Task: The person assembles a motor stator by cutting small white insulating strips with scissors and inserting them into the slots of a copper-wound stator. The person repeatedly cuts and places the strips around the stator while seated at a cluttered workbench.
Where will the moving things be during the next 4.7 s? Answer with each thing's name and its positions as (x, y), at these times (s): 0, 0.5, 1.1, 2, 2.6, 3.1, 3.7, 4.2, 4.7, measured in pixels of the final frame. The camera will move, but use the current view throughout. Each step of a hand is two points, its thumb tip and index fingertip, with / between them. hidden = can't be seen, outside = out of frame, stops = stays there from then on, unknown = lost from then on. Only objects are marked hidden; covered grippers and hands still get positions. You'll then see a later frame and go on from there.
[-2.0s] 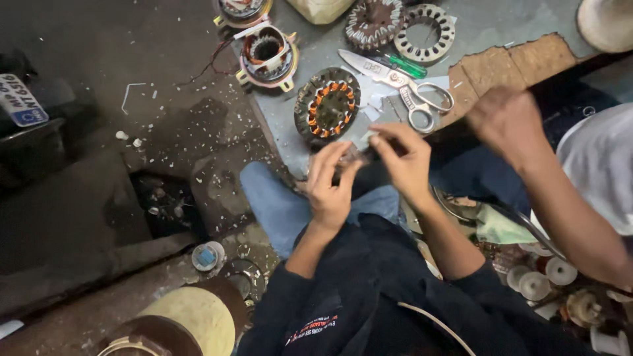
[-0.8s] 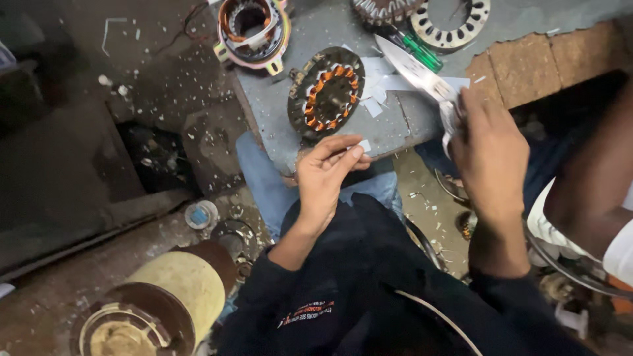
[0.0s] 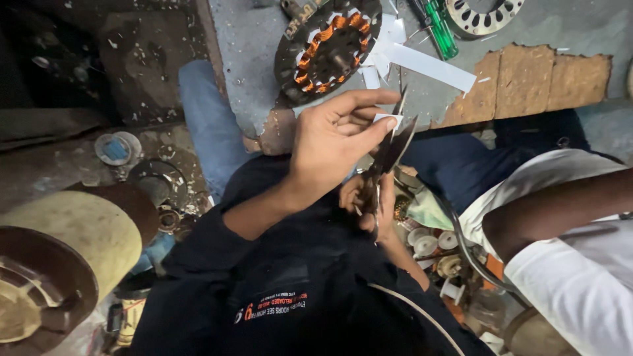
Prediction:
large metal scissors: (384, 160) (371, 157) (394, 149) (418, 64) (426, 67) stops
copper-wound disc stator with shaft: (328, 47) (328, 47) (328, 47) (328, 47) (328, 47) (328, 47) (326, 43) (293, 85) (304, 93)
small white insulating strip: (389, 121) (363, 115) (360, 128) (343, 149) (354, 146) (339, 145) (379, 103) (321, 106) (300, 112)
left hand: (391, 124)/(395, 95) (364, 118)/(372, 93) (360, 135)/(366, 112) (334, 144)/(342, 137) (344, 153)/(347, 136) (332, 150)/(327, 143) (306, 24)/outside (270, 95)/(267, 62) (295, 125)/(288, 89)
right hand: (364, 224)/(375, 150) (342, 200)/(352, 167) (354, 194)/(386, 146) (396, 138)/(414, 105) (360, 151)/(365, 138) (348, 163)/(351, 143) (382, 110)/(396, 100) (326, 114)/(339, 103) (303, 113)/(317, 102)

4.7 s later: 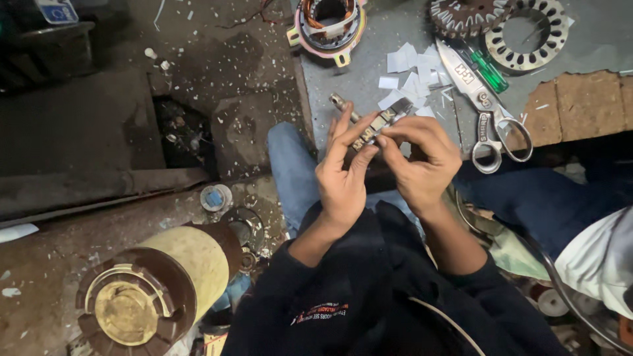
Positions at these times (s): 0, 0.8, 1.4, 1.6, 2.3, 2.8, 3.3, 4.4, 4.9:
large metal scissors: (483, 101) (483, 101) (483, 101) (483, 101) (483, 101) (481, 92) (484, 149) (457, 164) (504, 107)
copper-wound disc stator with shaft: (380, 126) (389, 141) (371, 117) (372, 115) (381, 99) stops
small white insulating strip: hidden hidden hidden (422, 108) (422, 149) (421, 140) (432, 139) (448, 131) (424, 176)
left hand: (375, 145)/(369, 121) (382, 161)/(363, 115) (345, 107)/(354, 88) (348, 103)/(355, 84) (406, 157)/(396, 131) (408, 145)/(414, 133) (428, 143)/(430, 125) (450, 134)/(453, 109) (417, 168)/(423, 164)
right hand: (380, 139)/(390, 129) (388, 156)/(421, 81) (419, 122)/(435, 105) (418, 119)/(428, 105) (439, 151)/(441, 139) (492, 153)/(501, 114) (463, 197)/(476, 160) (458, 185)/(479, 154) (477, 156)/(527, 106)

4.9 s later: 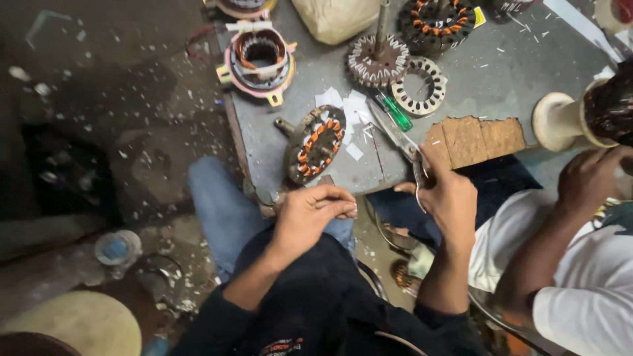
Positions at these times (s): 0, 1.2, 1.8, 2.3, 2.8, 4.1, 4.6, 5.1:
large metal scissors: (408, 150) (390, 138) (390, 138) (390, 138) (390, 138) (390, 138) (395, 138) (420, 193)
copper-wound disc stator with shaft: (315, 144) (315, 144) (315, 144) (300, 145) (301, 145) (316, 144) stops
small white insulating strip: (353, 210) (343, 208) (319, 159) (293, 129) hidden hidden hidden hidden
small white insulating strip: (354, 151) (354, 151) hidden hidden hidden (358, 200) (358, 198) (373, 185)
left hand: (346, 203)/(351, 199) (340, 211)/(339, 204) (289, 174)/(286, 162) (277, 141)/(275, 119) (276, 141)/(274, 120) (339, 198)/(333, 181) (349, 201)/(351, 192) (366, 190)/(367, 176)
right hand: (392, 189)/(423, 148) (350, 211)/(351, 199) (324, 169)/(330, 154) (299, 133)/(303, 122) (303, 137)/(308, 127) (372, 207)/(363, 192) (412, 187)/(415, 156) (398, 210)/(421, 186)

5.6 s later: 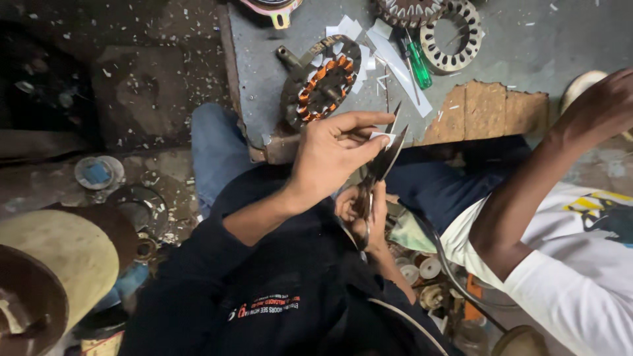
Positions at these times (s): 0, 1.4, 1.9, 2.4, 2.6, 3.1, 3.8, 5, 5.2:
large metal scissors: (379, 170) (453, 72) (457, 75) stops
copper-wound disc stator with shaft: (322, 83) (322, 83) (322, 83) (322, 83) (322, 83) (322, 83) (309, 64) (305, 73) (302, 83)
small white insulating strip: (384, 139) (331, 155) (343, 152) (321, 154) (305, 155) (288, 148) (286, 74) hidden hidden
left hand: (384, 141)/(391, 116) (330, 148)/(333, 150) (330, 142)/(336, 137) (309, 151)/(309, 142) (297, 153)/(295, 148) (284, 151)/(282, 147) (275, 79)/(281, 60) (279, 92)/(280, 66) (282, 96)/(276, 62)
right hand: (355, 208)/(354, 181) (448, 122)/(467, 83) (351, 166)/(359, 156) (341, 169)/(342, 157) (320, 166)/(320, 157) (297, 160)/(293, 143) (294, 83)/(296, 68) (290, 85)/(295, 70) (330, 87)/(333, 72)

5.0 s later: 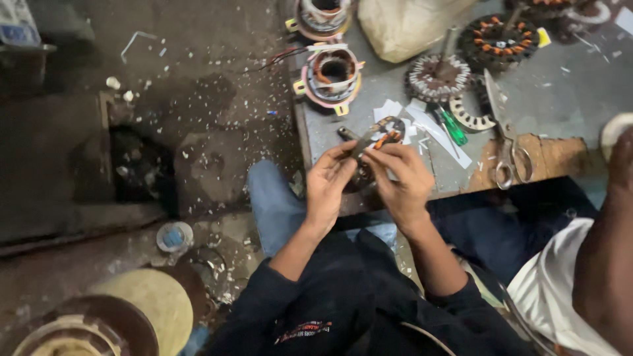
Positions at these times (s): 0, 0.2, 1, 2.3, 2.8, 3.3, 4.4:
large metal scissors: (506, 133) (506, 133) (506, 133) (502, 133) (507, 141) (436, 229) (490, 181)
copper-wound disc stator with shaft: (376, 148) (372, 155) (364, 166) (386, 157) stops
small white insulating strip: hidden hidden (413, 112) (401, 177) (410, 186) (454, 181) (445, 197)
left hand: (355, 164)/(354, 145) (358, 167)/(351, 143) (357, 163)/(353, 140) (395, 179)/(398, 174) (404, 186)/(407, 177) (455, 184)/(457, 166) (438, 198)/(443, 186)
right hand: (367, 159)/(373, 148) (399, 157)/(402, 147) (423, 124)/(421, 110) (495, 183)/(508, 155) (511, 182)/(535, 149) (420, 254)/(432, 219) (455, 201)/(489, 175)

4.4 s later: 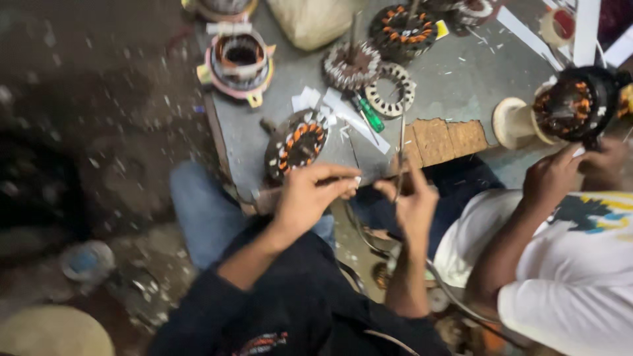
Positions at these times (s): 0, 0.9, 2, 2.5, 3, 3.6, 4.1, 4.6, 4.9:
large metal scissors: (401, 163) (406, 123) stops
copper-wound disc stator with shaft: (298, 145) (298, 145) (298, 145) (298, 145) (282, 150) stops
small white insulating strip: (357, 181) (333, 206) (311, 206) (289, 187) (279, 130) (276, 134) hidden hidden hidden
left hand: (350, 182)/(354, 170) (338, 224)/(345, 219) (308, 204)/(307, 202) (282, 189)/(280, 181) (262, 139)/(262, 119) (258, 140)/(258, 121) (268, 141)/(251, 116) (270, 139)/(252, 122) (264, 160)/(248, 146)
right hand: (371, 185)/(400, 157) (335, 202)/(325, 200) (319, 208)/(318, 197) (302, 200)/(297, 181) (284, 136)/(289, 126) (285, 136)/(290, 129) (318, 139)/(319, 129) (316, 161)/(319, 149) (331, 201)/(336, 178)

